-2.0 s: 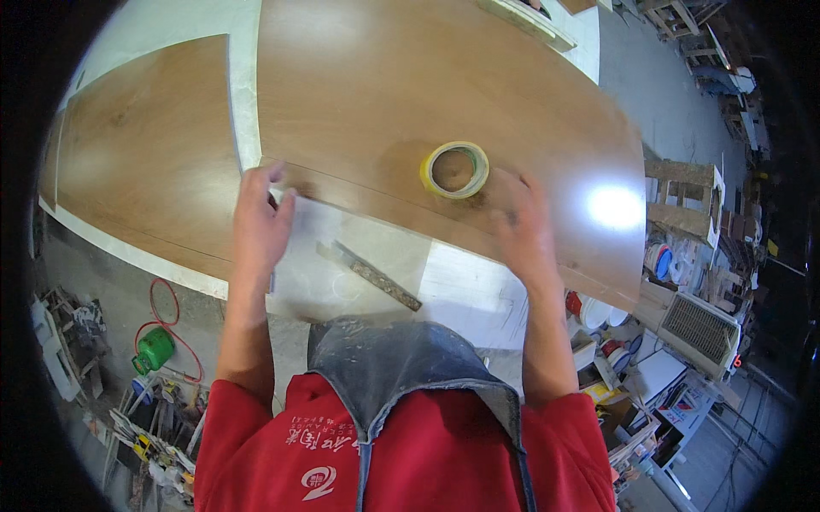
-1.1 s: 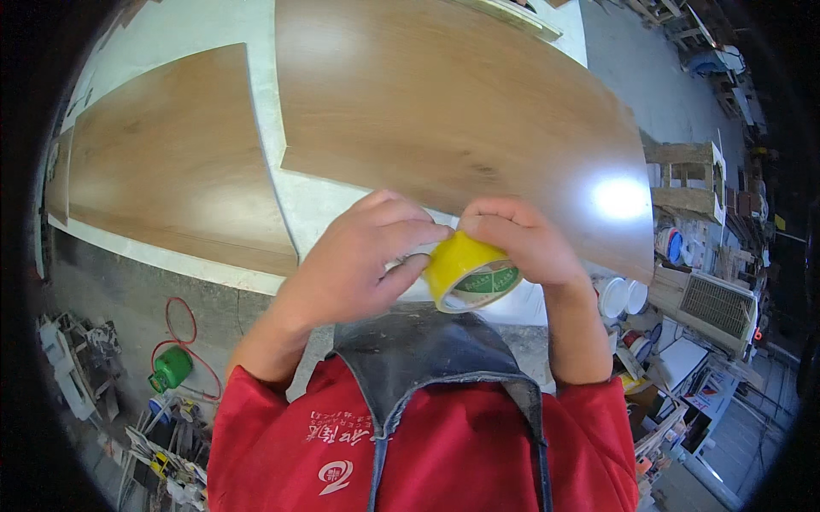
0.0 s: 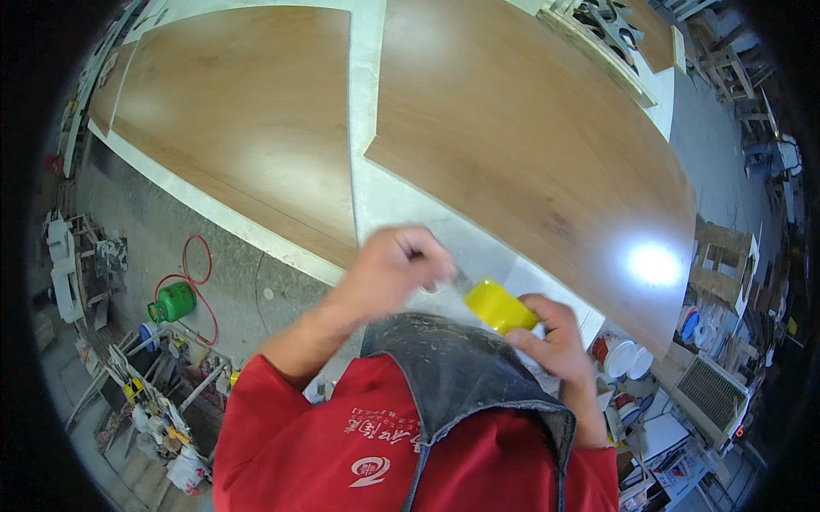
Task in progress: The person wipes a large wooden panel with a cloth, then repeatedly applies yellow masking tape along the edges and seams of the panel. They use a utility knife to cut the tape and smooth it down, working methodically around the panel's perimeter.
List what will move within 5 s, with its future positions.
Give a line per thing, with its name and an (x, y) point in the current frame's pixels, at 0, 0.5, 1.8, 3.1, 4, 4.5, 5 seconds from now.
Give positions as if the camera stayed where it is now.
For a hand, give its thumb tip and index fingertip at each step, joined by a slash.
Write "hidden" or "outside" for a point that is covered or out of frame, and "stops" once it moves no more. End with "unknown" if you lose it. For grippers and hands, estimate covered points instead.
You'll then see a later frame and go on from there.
yellow tape roll: (501, 308) (598, 300) (588, 280) (568, 263) (573, 261) (584, 272) (584, 272)
worn metal utility knife: (461, 280) (461, 280) (461, 280) (461, 280) (461, 280) (455, 272) (434, 160)
left hand: (442, 259)/(438, 259) (356, 131)/(353, 137) (351, 131)/(343, 135) (536, 192)/(532, 144) (475, 138)/(460, 95) (364, 121)/(352, 111) (371, 139)/(370, 148)
right hand: (509, 339)/(516, 319) (609, 314)/(613, 312) (588, 279)/(596, 283) (564, 250)/(579, 259) (572, 248)/(586, 252) (475, 297)/(486, 285) (456, 180)/(456, 163)

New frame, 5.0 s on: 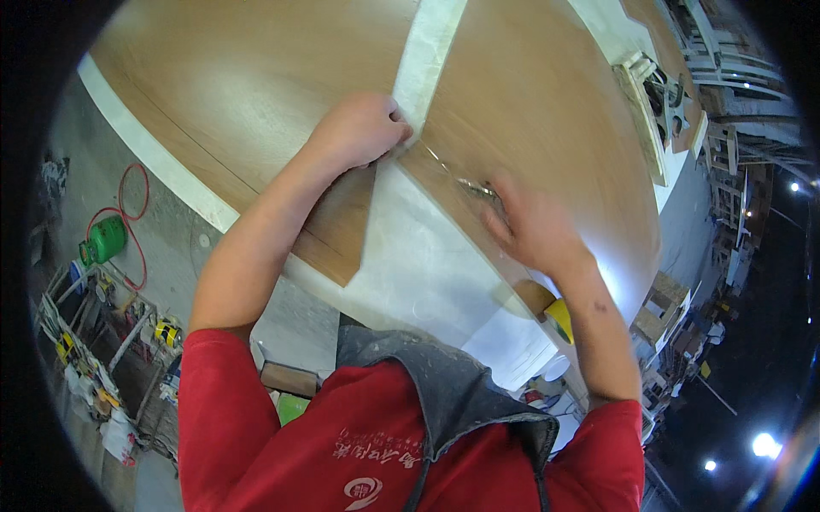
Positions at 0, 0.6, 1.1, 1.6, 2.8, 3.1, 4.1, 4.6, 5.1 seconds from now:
yellow tape roll: (560, 319) (560, 319) (560, 319) (560, 319) (560, 319) (560, 319) (568, 328) (597, 380) (592, 378)
worn metal utility knife: (479, 191) (422, 149) (459, 109) (601, 215) (565, 397) (564, 415) (612, 267) stops
left hand: (403, 130)/(394, 138) (399, 133)/(389, 144) (400, 128)/(389, 139) (448, 187)/(441, 194) (539, 356)/(548, 330) (482, 146)/(476, 106) (551, 245)/(556, 210) (547, 245)/(555, 214) (541, 370)/(537, 353)
right hand: (489, 215)/(492, 195) (466, 155)/(443, 140) (505, 115)/(484, 95) (568, 246)/(574, 230) (546, 404)/(550, 396) (551, 414)/(552, 415) (564, 334)/(562, 326) (592, 385)/(595, 382) (588, 381)/(588, 379)

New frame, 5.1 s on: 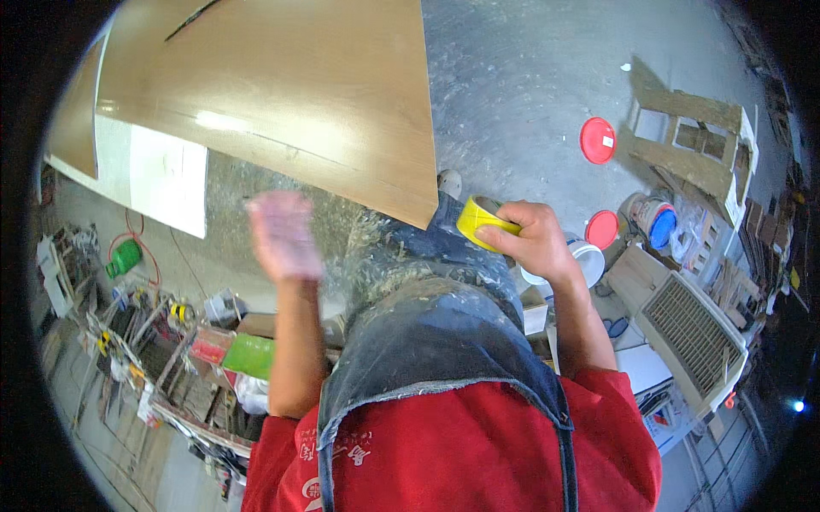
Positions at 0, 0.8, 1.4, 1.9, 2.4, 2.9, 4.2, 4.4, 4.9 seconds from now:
yellow tape roll: (484, 223) (478, 221) (478, 219) (480, 220) (477, 217) (475, 216) (454, 205) (465, 202) (453, 204)
right hand: (482, 234)/(501, 234) (474, 230)/(490, 230) (473, 229)/(490, 230) (474, 231)/(492, 231) (470, 226)/(487, 225) (468, 223)/(485, 226) (458, 204)/(464, 191) (476, 192)/(476, 181) (306, 18)/outside

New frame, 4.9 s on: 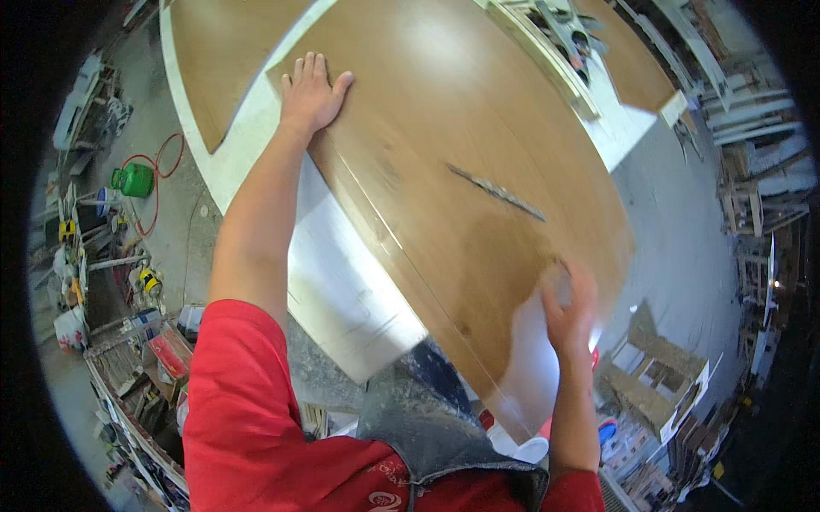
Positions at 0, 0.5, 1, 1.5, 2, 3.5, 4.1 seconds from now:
yellow tape roll: (526, 428) (520, 427) (514, 425) (519, 412) (536, 435) (528, 487) outside
worn metal utility knife: (496, 192) (565, 268) (616, 412) (565, 444) (536, 432) (562, 390) (475, 479)
left hand: (348, 75)/(316, 53) (417, 162)/(382, 123) (559, 428)/(560, 402) (525, 404)/(503, 387) (522, 417)/(524, 409) (511, 476)/(506, 470) (471, 491)/(452, 492)
right hand: (547, 285)/(564, 260) (564, 286)/(562, 280) (608, 400)/(601, 392) (573, 428)/(571, 417) (543, 412)/(544, 409) (565, 389)/(559, 383) (467, 479)/(472, 471)

